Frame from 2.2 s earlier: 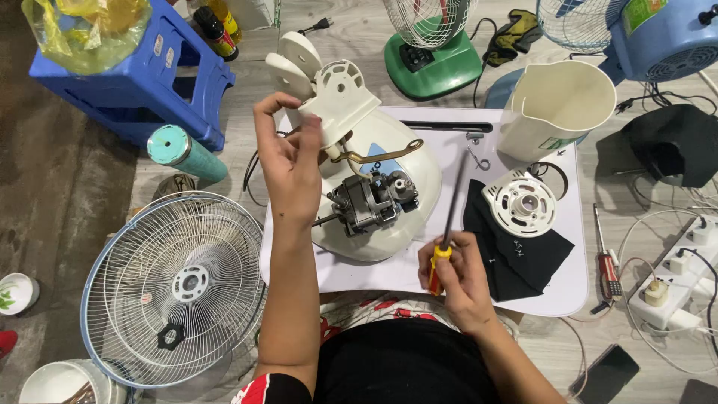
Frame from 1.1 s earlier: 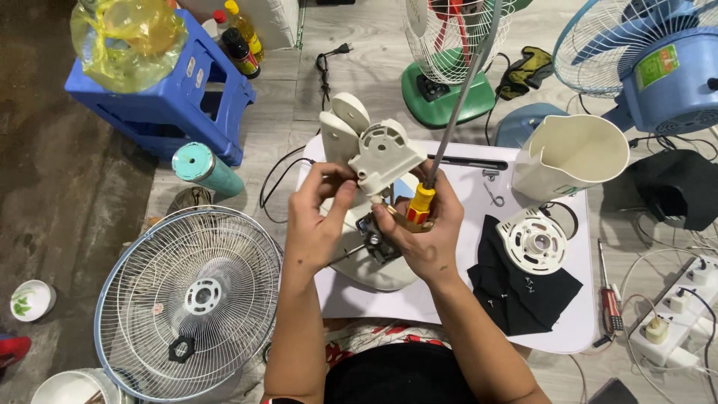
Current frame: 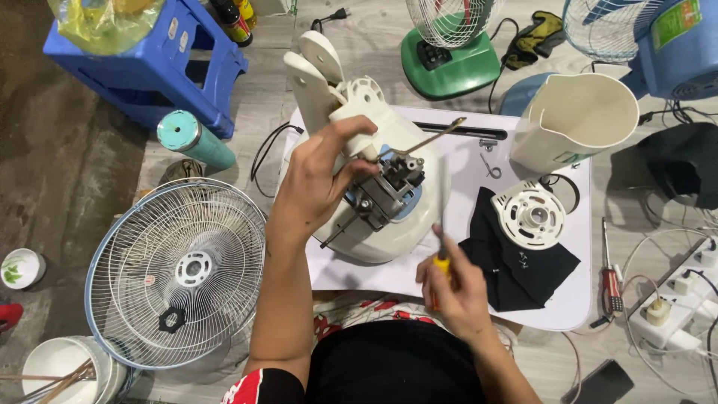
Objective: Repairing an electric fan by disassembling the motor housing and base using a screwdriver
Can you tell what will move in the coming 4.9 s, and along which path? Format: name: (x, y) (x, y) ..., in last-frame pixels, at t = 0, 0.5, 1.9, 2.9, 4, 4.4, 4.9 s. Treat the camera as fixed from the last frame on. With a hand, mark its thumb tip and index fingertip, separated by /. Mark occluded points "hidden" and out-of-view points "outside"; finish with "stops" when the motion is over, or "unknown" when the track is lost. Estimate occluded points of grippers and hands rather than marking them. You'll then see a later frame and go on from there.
yellow and red handled screwdriver: (442, 249) (418, 255) (429, 250) (425, 248) (418, 271) (423, 268) (424, 260)
brass oscillation link arm: (426, 140) (430, 144) (434, 143) (433, 162) (438, 176) (434, 170) (436, 167)
white plastic fan neck bracket: (359, 112) (363, 114) (366, 120) (373, 137) (380, 146) stops
left hand: (372, 165)/(370, 128) (374, 168)/(390, 140) (379, 175)/(399, 139) (384, 187)/(403, 158) (389, 199)/(409, 174) (387, 196)/(407, 169) (392, 196)/(409, 167)
right hand: (429, 270)/(432, 226) (414, 282)/(413, 238) (434, 277)/(425, 255) (418, 265)/(423, 231) (432, 292)/(405, 259) (436, 296)/(411, 264) (417, 286)/(420, 243)

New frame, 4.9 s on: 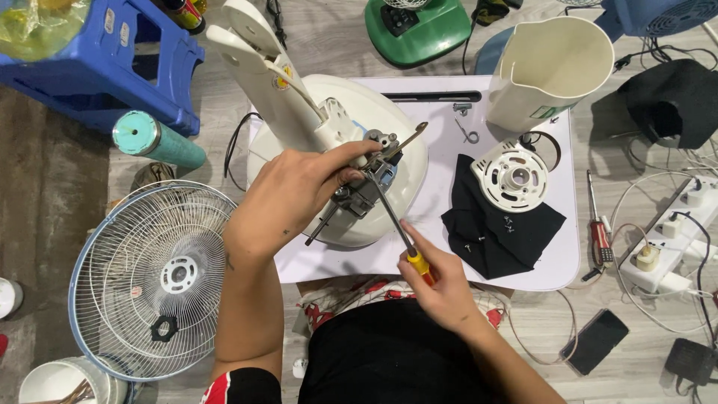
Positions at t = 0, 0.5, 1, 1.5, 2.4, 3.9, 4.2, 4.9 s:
yellow and red handled screwdriver: (406, 240) (394, 241) (401, 223) (400, 235) (402, 238) (400, 210) (392, 199) (390, 195)
brass oscillation link arm: (402, 144) (401, 151) (396, 135) (393, 140) (395, 138) (394, 131) stops
white plastic fan neck bracket: (335, 126) (336, 120) (327, 109) (327, 106) stops
left hand: (358, 180)/(373, 146) (349, 180)/(371, 152) (348, 167)/(361, 135) (342, 172)/(357, 140) (340, 172)/(355, 138) (348, 168)/(361, 124) (351, 166)/(361, 123) (348, 170)/(364, 119)
right hand: (401, 268)/(400, 224) (397, 267)/(384, 237) (395, 241)/(398, 209) (408, 263)/(388, 233) (414, 258)/(385, 232) (387, 217)/(393, 206) (397, 207)/(388, 198) (395, 198)/(387, 199)

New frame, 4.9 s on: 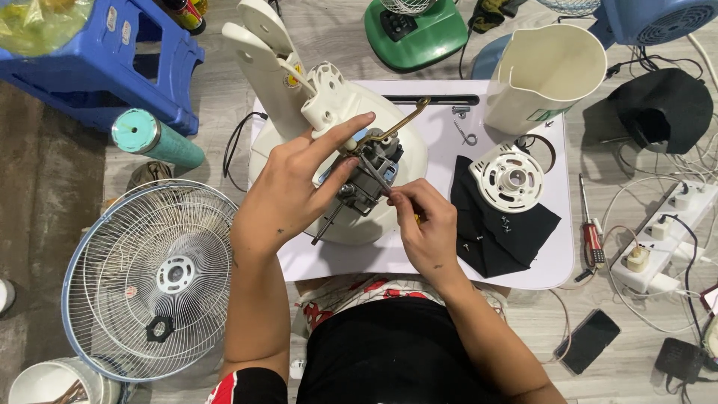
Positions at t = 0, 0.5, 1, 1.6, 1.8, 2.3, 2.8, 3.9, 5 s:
yellow and red handled screwdriver: (390, 193) (408, 213) (442, 219) (418, 202) (424, 187) (448, 209) stops
white plastic fan neck bracket: (329, 99) (331, 97) (351, 143) stops
left hand: (350, 167)/(367, 116) (359, 172)/(369, 123) (328, 162)/(305, 106) (338, 169)/(336, 149) (341, 168)/(338, 151) (338, 174)/(337, 159) (342, 176)/(338, 155) (302, 213)/(298, 211) (430, 263)/(443, 239)
right hand: (395, 195)/(387, 197) (380, 200)/(390, 195) (434, 219)/(428, 206) (424, 218)/(422, 197) (428, 205)/(429, 185) (412, 253)/(407, 245) (376, 275)/(391, 280) (415, 289)/(415, 285) (447, 258)/(444, 261)

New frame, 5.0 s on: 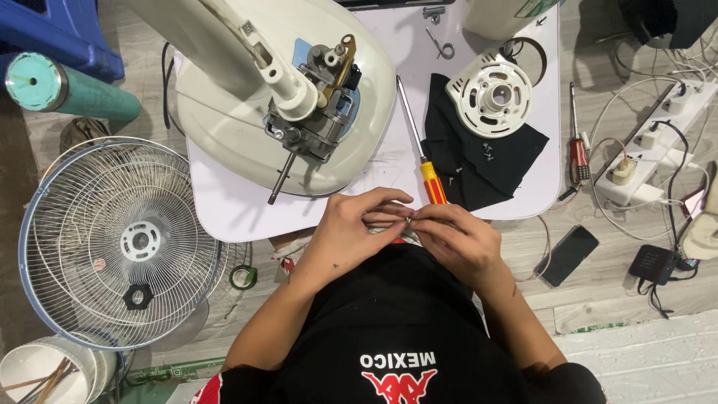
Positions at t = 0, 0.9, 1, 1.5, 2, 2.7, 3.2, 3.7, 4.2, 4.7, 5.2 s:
brass oscillation link arm: (342, 70) (342, 70) (342, 70) (342, 70) (342, 70) (342, 70) (334, 103) (326, 102) (300, 89) (367, 114) (401, 166)
white plastic fan neck bracket: (288, 86) (288, 86) (288, 86) (288, 86) (288, 86) (292, 98) (266, 77) (271, 80) (224, 36) (250, 44) (268, 89)
small metal screw: (407, 221) (412, 214) (414, 212) (497, 121) (563, 48) (548, 48) stops
left hand: (398, 229)/(411, 202) (402, 225)/(414, 208) (400, 224)/(415, 207) (404, 223)/(415, 209) (292, 207)/(295, 193) (292, 140)/(268, 70) (260, 108)/(242, 19) (246, 98)/(258, 46) (174, 88)/(209, 40) (199, 87)/(244, 75) (249, 124)/(251, 94)
right hand: (418, 220)/(413, 225) (418, 223)/(415, 221) (418, 223)/(415, 221) (517, 138)/(521, 136) (556, 52)/(562, 45) (558, 87)/(557, 73) (363, 112)/(358, 86) (336, 80)/(327, 81) (322, 79)/(323, 84) (386, 133)/(378, 102) (417, 174)/(394, 162)

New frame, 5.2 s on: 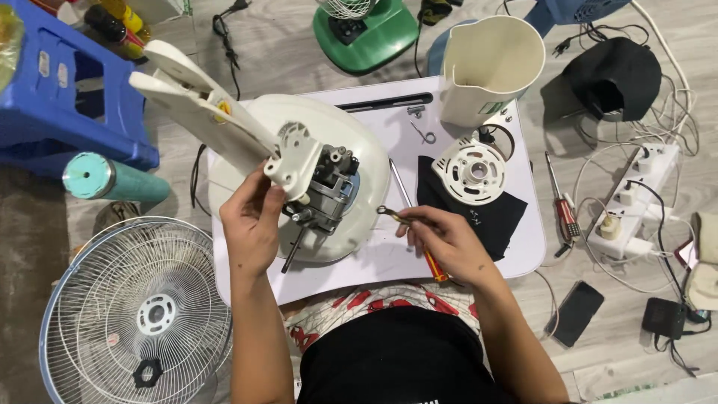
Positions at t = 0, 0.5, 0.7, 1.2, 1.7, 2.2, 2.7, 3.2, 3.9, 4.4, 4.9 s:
brass oscillation link arm: (402, 219) (475, 159) (452, 154) (446, 159) stops
grey metal fan motor: (325, 191) (325, 191) (325, 191) (325, 191) (325, 191) (325, 191) (325, 191) (325, 191) (334, 205) (332, 190) (334, 190)
white plastic fan neck bracket: (294, 163) (308, 176) (308, 176) (308, 176) (312, 180) (299, 154) (302, 160) (318, 192) (282, 173) (299, 181) (304, 182)
left hand: (280, 190)/(281, 167) (244, 213)/(258, 219) (251, 225)/(261, 239) (268, 231)/(270, 204) (305, 189)/(291, 161) (280, 165)/(284, 156) (264, 177)/(271, 170) (282, 212)/(286, 193) (273, 178)/(270, 185) (290, 176)/(292, 184) (308, 198)/(289, 170)
right hand: (416, 225)/(396, 216) (497, 160)/(482, 159) (470, 150)/(461, 154) (411, 194)/(403, 183) (322, 209)/(316, 173) (290, 192)/(303, 124) (294, 187)/(302, 144) (374, 189)/(384, 153) (366, 226)/(363, 193) (362, 231)/(357, 201) (362, 220)/(356, 204)

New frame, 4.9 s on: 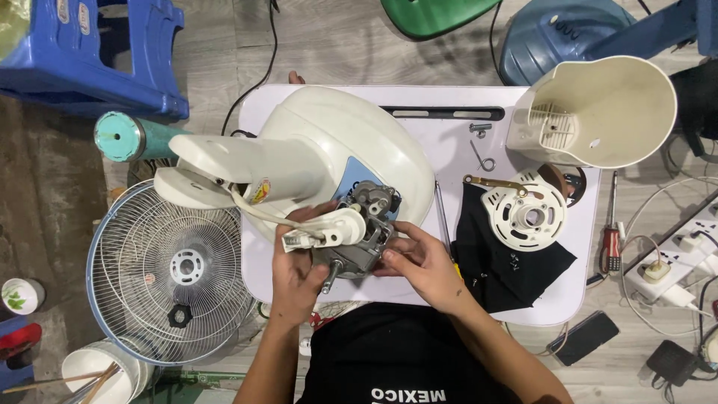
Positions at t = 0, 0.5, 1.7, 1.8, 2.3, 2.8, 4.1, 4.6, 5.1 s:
grey metal fan motor: (361, 230) (371, 230) (387, 191) (389, 189) (388, 185) (404, 191) (420, 234) (406, 241) (390, 224)
white plastic fan neck bracket: (328, 230) (325, 241) (340, 244) (342, 244) (340, 242) (334, 265) (312, 235) (323, 231) (317, 234)
left hand: (331, 265)/(312, 207) (295, 249)/(320, 228) (311, 260)/(329, 232) (313, 259)/(331, 233) (314, 271)/(326, 235) (304, 271)/(325, 252) (308, 304)/(326, 182) (323, 284)/(346, 184) (324, 290)/(340, 183)
right hand: (387, 253)/(383, 226) (390, 273)/(385, 229) (388, 230)/(398, 213) (388, 230)/(397, 206) (399, 228)/(398, 209) (395, 250)/(406, 203) (409, 259)/(467, 242) (419, 259)/(469, 227) (365, 238)/(435, 203)

